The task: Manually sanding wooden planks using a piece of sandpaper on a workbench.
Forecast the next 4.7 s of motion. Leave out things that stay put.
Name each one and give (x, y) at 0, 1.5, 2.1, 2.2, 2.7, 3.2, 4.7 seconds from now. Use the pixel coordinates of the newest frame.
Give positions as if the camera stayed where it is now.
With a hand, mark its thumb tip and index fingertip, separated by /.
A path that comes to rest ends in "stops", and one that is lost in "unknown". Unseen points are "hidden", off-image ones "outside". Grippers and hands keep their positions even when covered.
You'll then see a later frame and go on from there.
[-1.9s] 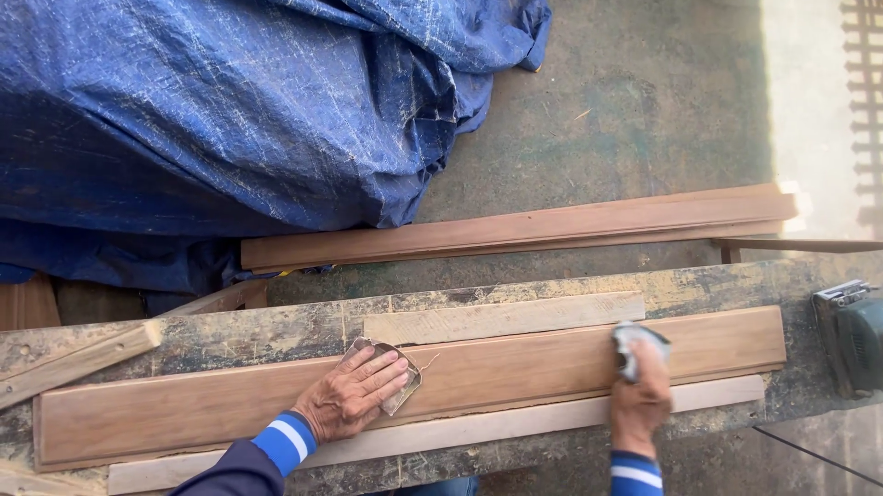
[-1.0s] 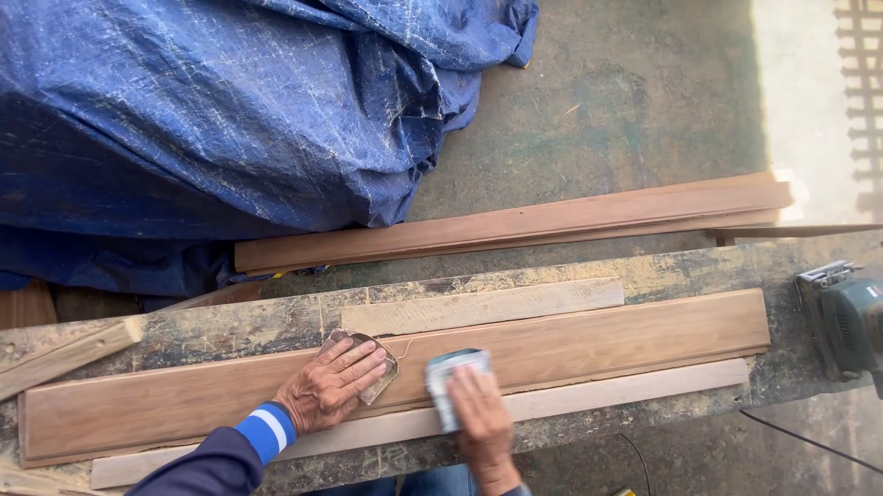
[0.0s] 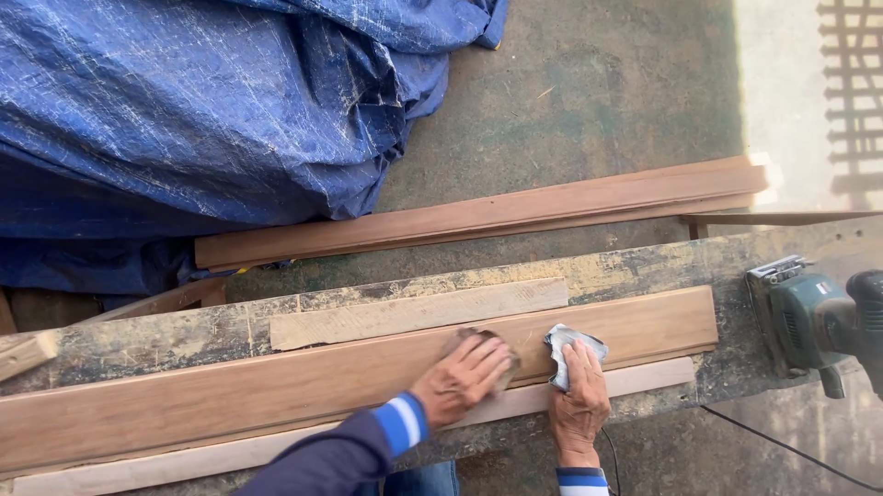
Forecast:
brown sandpaper pad: (487, 360) (359, 371) (356, 374) (352, 371) (363, 374) (447, 376) (547, 347)
pale blue-white folded sandpaper: (573, 355) (469, 355) (462, 355) (537, 332) (508, 372) (666, 342) (662, 346)
left hand: (479, 382)/(499, 359) (361, 400)/(380, 367) (352, 402)/(377, 367) (351, 402)/(375, 367) (374, 400)/(395, 366) (464, 398)/(480, 370) (551, 369)/(570, 342)
right hand: (569, 375)/(569, 347) (479, 357)/(481, 337) (471, 358)/(469, 337) (531, 338)/(534, 323) (518, 378)/(514, 357) (657, 356)/(659, 333) (653, 359)/(657, 335)

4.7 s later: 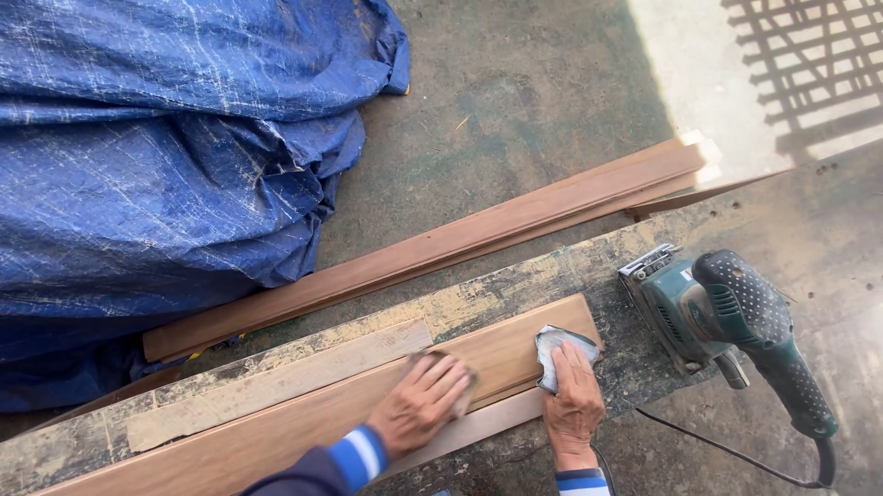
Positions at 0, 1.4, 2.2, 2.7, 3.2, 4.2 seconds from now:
brown sandpaper pad: (443, 383) (585, 331) (409, 406) (490, 373) (233, 484) (240, 486)
pale blue-white folded sandpaper: (564, 357) (637, 431) (606, 445) (601, 410) (347, 445) (384, 429)
left hand: (451, 405)/(464, 373) (577, 355)/(601, 330) (434, 422)/(439, 387) (500, 388)/(505, 353) outside/(252, 462) outside/(260, 468)
right hand: (559, 372)/(555, 346) (635, 433)/(642, 421) (604, 445)/(610, 434) (597, 411)/(602, 398) (368, 448)/(351, 425) (389, 435)/(390, 413)

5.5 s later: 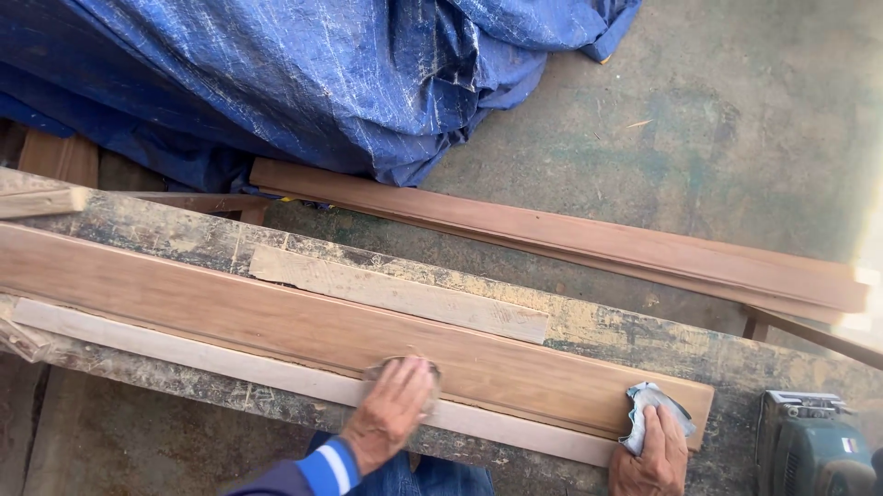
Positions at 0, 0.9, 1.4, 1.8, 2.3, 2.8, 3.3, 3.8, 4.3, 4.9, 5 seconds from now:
brown sandpaper pad: (406, 384) (557, 399) (522, 375) (470, 373) (447, 361) (351, 341) (442, 365) (493, 373) (161, 311) (148, 312) (147, 314)
pale blue-white folded sandpaper: (654, 416) (662, 412) (656, 413) (658, 409) (682, 411) (484, 351) (646, 368) (642, 373) (588, 366) (523, 352) (426, 326)
left hand: (431, 411)/(433, 376) (556, 416)/(567, 390) (543, 382)/(543, 366) (506, 395)/(508, 362) (473, 374)/(469, 341) (364, 343)/(352, 314) (449, 377)/(455, 358) (503, 392)/(507, 364) (201, 324)/(179, 292) (188, 330)/(165, 295) (187, 331)/(164, 295)
right hand: (640, 437)/(651, 407) (641, 444)/(656, 407) (639, 442)/(653, 405) (645, 430)/(652, 401) (655, 429)/(670, 401) (493, 373)/(477, 344) (627, 392)/(643, 365) (627, 400)/(639, 369) (569, 383)/(577, 366) (489, 342)/(502, 335) (411, 327)/(424, 318)

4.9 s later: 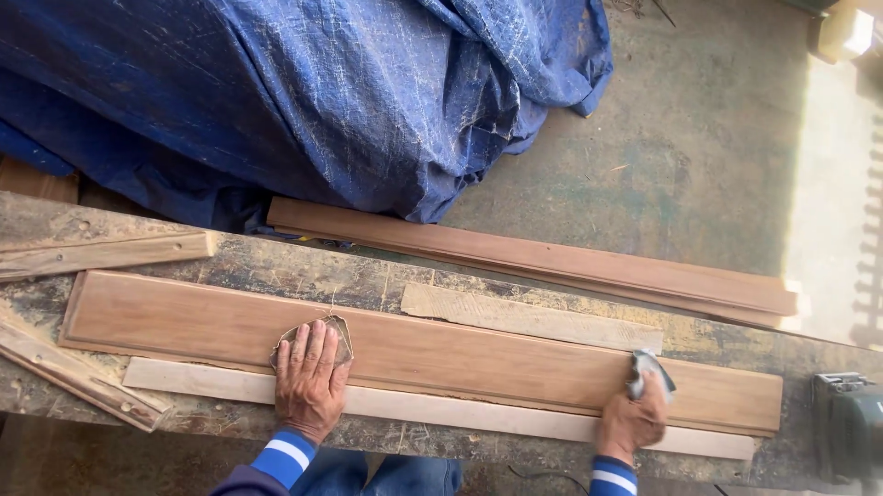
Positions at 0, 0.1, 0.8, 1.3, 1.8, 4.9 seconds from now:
brown sandpaper pad: (313, 347) (312, 349) (310, 345) (311, 343) (310, 340) (174, 329)
pale blue-white folded sandpaper: (650, 376) (565, 355) (481, 364) (658, 373) (665, 407) hidden
left hand: (347, 364)/(332, 330) (346, 365)/(331, 330) (343, 364)/(328, 329) (342, 360)/(329, 327) (341, 357)/(328, 324) (217, 322)/(191, 310)
right hand: (614, 369)/(625, 362) (549, 357)/(562, 348) (486, 371)/(487, 354) (632, 374)/(646, 369) (630, 398)/(641, 392) unknown

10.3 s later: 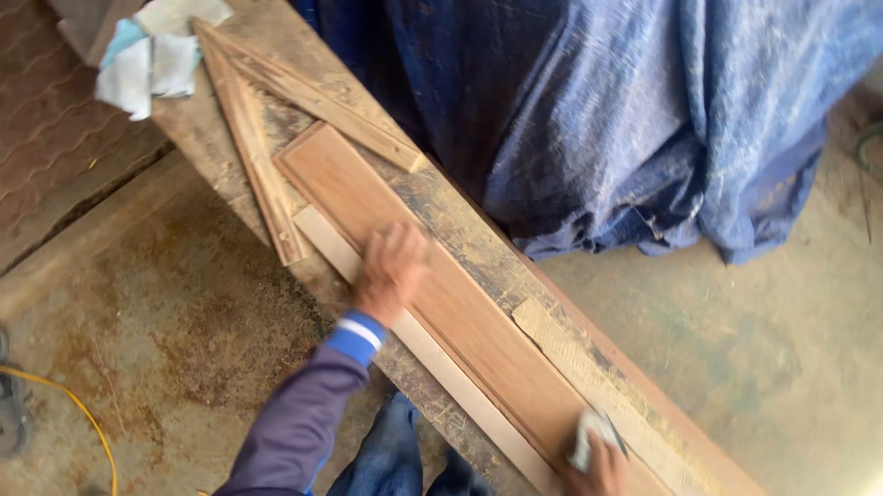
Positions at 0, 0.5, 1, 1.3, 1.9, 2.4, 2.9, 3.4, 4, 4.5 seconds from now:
brown sandpaper pad: (399, 249) (407, 214) (404, 207) (402, 209) (390, 212) (559, 396) (532, 381) (544, 397) (584, 433) outside
pale blue-white folded sandpaper: hidden (584, 430) (581, 446) (532, 390) (582, 410) outside outside outside outside outside
left hand: (424, 262)/(421, 253) (430, 236)/(424, 204) (425, 232)/(418, 201) (422, 232)/(415, 202) (412, 232)/(405, 203) (571, 425)/(582, 395) (555, 404)/(567, 383) (571, 428)/(577, 411) (591, 455)/(603, 445) outside

